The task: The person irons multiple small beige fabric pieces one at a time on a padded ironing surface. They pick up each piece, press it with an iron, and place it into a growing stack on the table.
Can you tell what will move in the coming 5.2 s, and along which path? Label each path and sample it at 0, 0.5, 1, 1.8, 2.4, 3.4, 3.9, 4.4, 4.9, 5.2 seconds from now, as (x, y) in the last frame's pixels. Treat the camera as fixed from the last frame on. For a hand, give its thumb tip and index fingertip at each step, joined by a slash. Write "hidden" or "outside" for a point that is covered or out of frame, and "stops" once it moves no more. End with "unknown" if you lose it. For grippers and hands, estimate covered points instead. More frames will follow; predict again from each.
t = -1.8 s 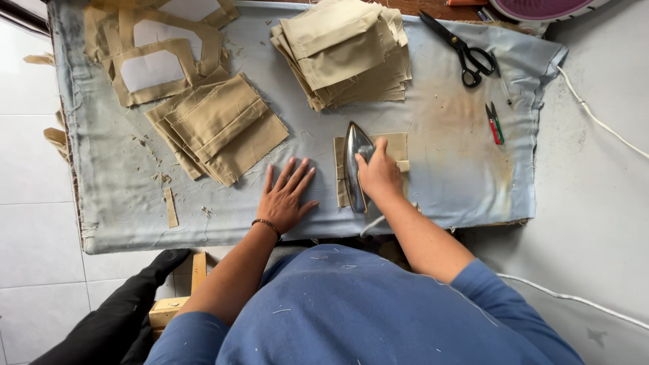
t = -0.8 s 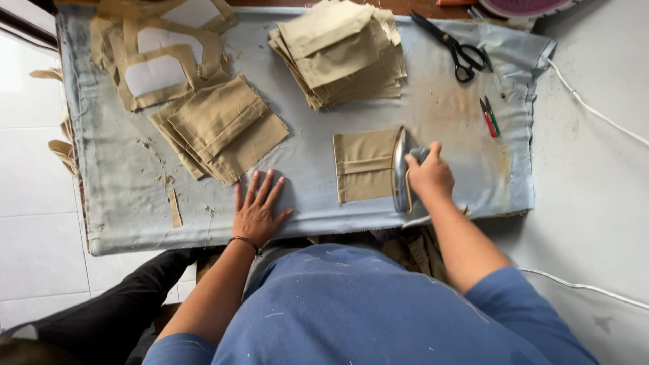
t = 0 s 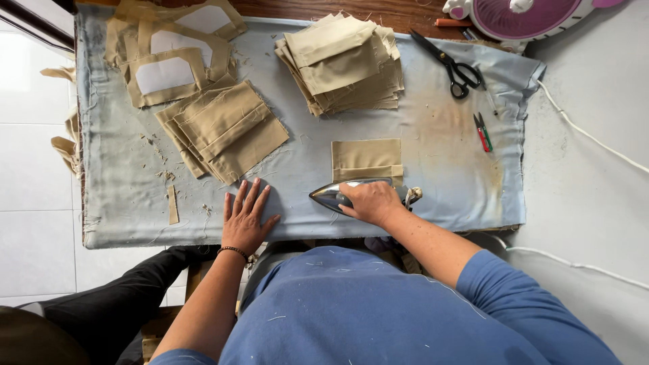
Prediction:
metal clothes iron: (354, 197) (369, 198) (357, 200) (354, 199) (360, 199) (355, 179) (354, 179) (381, 170) (402, 160) (384, 190)
left hand: (279, 218)/(268, 188) (278, 217)/(267, 187) (278, 216)/(267, 187) (278, 217)/(267, 186) (277, 217)/(266, 186) (278, 216)/(266, 184) (278, 216)/(266, 185) (311, 201)/(317, 180) (333, 195)/(337, 174) (331, 201)/(332, 177)
right hand: (344, 210)/(347, 192) (358, 209)/(366, 197) (347, 214)/(353, 200) (344, 214)/(347, 199) (347, 209)/(355, 196) (348, 173)/(363, 166) (348, 172)/(364, 167) (374, 162)/(390, 158) (398, 148)/(413, 141) (374, 185)/(387, 178)

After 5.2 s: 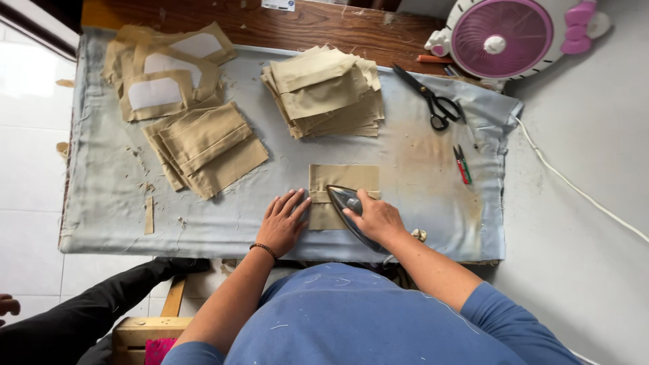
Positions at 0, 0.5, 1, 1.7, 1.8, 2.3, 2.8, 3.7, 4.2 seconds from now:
metal clothes iron: (357, 216) (352, 186) (416, 195) (415, 196) (416, 195) (413, 199) (412, 216) (408, 206) (360, 188)
beige fabric pocket piece: (344, 197) (344, 197) (359, 180) (323, 86) stops
beige fabric pocket piece: (216, 149) (216, 149) (216, 149) (216, 149) (216, 149) (217, 156) (223, 143) (340, 193) (334, 197)
left hand: (307, 223)/(310, 200) (308, 205)/(302, 188) (342, 166)/(345, 158) (298, 86)/(291, 79) (289, 94)/(275, 80) (199, 171)/(180, 173) (214, 166)/(208, 165) (317, 199)/(299, 179) (316, 231)/(320, 206)
right hand: (346, 211)/(360, 204) (346, 177)/(362, 172) (417, 183)/(436, 182) (415, 184)/(436, 187) (417, 183)/(438, 186) (416, 186)/(436, 186) (411, 202)/(431, 201) (406, 194)/(425, 193) (353, 178)/(370, 170)

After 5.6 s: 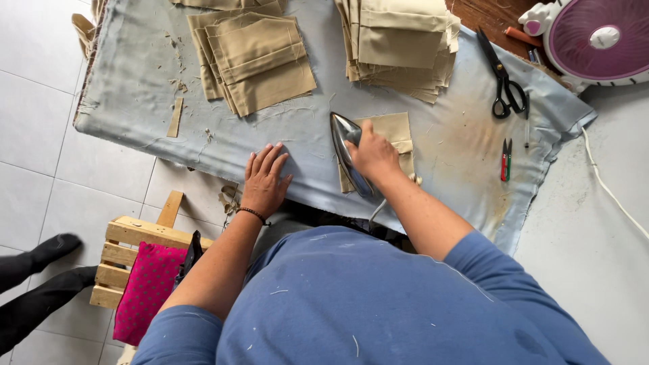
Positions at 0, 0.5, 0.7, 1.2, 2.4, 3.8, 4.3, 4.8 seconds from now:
metal clothes iron: (352, 153) (372, 144) (359, 139) (401, 161) (390, 189) (456, 166) stops
beige fabric pocket piece: (374, 152) (374, 152) (374, 152) (374, 152) (374, 152) (461, 63) (400, 29) (400, 30)
left hand: (291, 176)/(286, 155) (290, 176)/(285, 155) (324, 188)/(334, 169) (329, 188)/(341, 165) (313, 168)/(329, 154) (441, 57)/(453, 29) (360, 26)/(350, 8) (231, 78)/(212, 78)
right hand: (347, 143)/(363, 136) (362, 151)/(376, 136) (346, 142)/(363, 127) (387, 167)/(405, 152) (375, 199)/(388, 187) (462, 155)/(482, 159) stops

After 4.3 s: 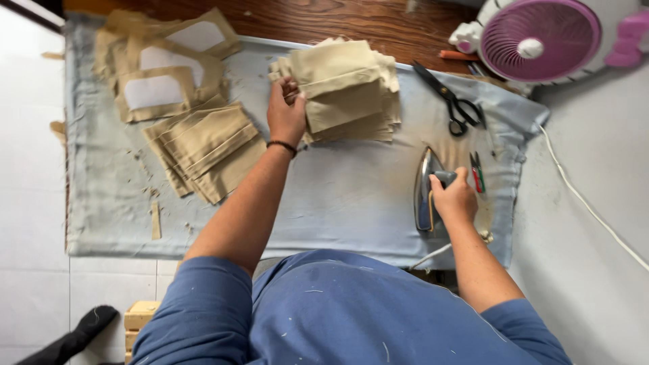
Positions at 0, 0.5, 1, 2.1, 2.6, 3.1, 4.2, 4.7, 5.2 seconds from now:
metal clothes iron: (428, 190) (428, 189) (428, 199) (370, 210) (374, 205) (340, 218) (326, 208) (326, 235) (348, 235)
beige fabric pocket piece: (217, 151) (223, 147) (241, 152) (346, 203) stops
left hand: (301, 92)/(289, 78) (199, 164)/(182, 170) (224, 169)/(222, 166) (324, 228)/(329, 208) (322, 232)/(320, 207) (321, 233)/(311, 206) (296, 241)/(294, 219) (262, 241)/(258, 218) (294, 233)/(305, 216)
right hand: (433, 178)/(454, 177) (434, 177)/(458, 175) (435, 186)/(456, 186) (366, 204)/(379, 192) (370, 196)/(387, 186) (334, 210)/(349, 201) (315, 200)/(328, 186) (317, 248)/(318, 231) (343, 253)/(341, 236)

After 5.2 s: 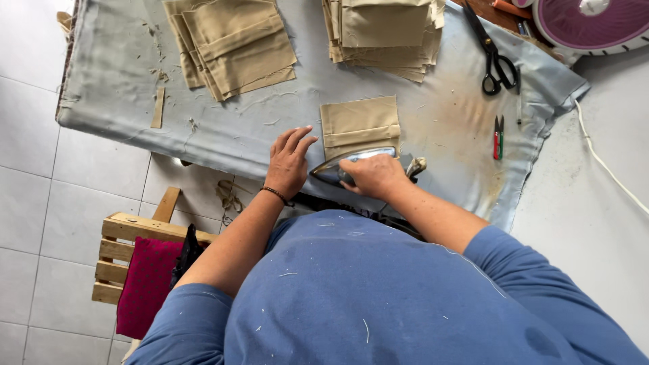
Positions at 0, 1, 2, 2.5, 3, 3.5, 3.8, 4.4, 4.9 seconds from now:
metal clothes iron: (354, 169) (382, 124) (443, 152) (443, 152) (441, 153) (439, 164) (439, 166) (442, 164) (379, 147)
beige fabric pocket piece: (361, 137) (361, 137) outside (378, 8) stops
beige fabric pocket piece: (241, 43) (241, 43) (241, 43) (241, 43) (241, 43) (237, 43) (260, 52) (381, 135) (357, 139)
left hand: (299, 158)/(315, 140) (323, 145)/(315, 130) outside (256, 43)/(237, 24) (203, 62)/(194, 65) (200, 59)/(193, 56) (243, 73)/(237, 51) (347, 143)/(361, 114) (334, 170)/(348, 147)
right hand: (346, 187)/(346, 169) (378, 113)/(397, 107) (451, 140)/(470, 147) (451, 139)/(473, 142) (451, 139)/(472, 142) (450, 151)/(470, 152) (449, 152)/(469, 152) (450, 152)/(470, 151) (378, 141)/(392, 132)

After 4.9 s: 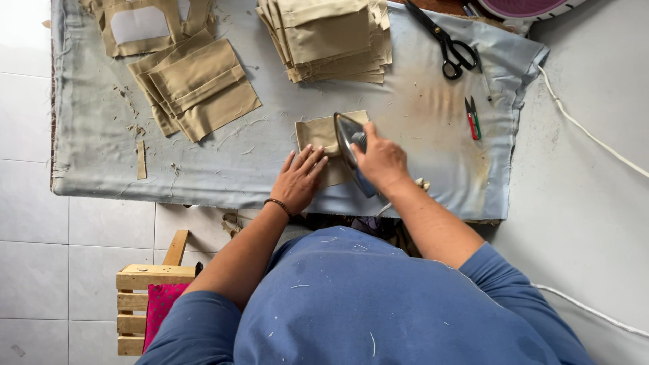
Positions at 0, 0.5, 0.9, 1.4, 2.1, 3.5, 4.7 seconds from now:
metal clothes iron: (355, 153) (354, 146) (316, 142) (321, 149) (305, 148) (356, 135) (364, 158)
left hand: (318, 183)/(327, 159) (315, 188)/(311, 157) (295, 193)/(300, 165) (247, 196)/(242, 163) (239, 197)/(239, 165) (305, 184)/(306, 159) (309, 159)/(295, 151)
right hand: (352, 148)/(364, 136) (350, 136)/(365, 125) (311, 132)/(325, 122) (316, 140)/(332, 129) (298, 138)/(316, 126) (349, 124)/(366, 114) (357, 154)/(370, 144)

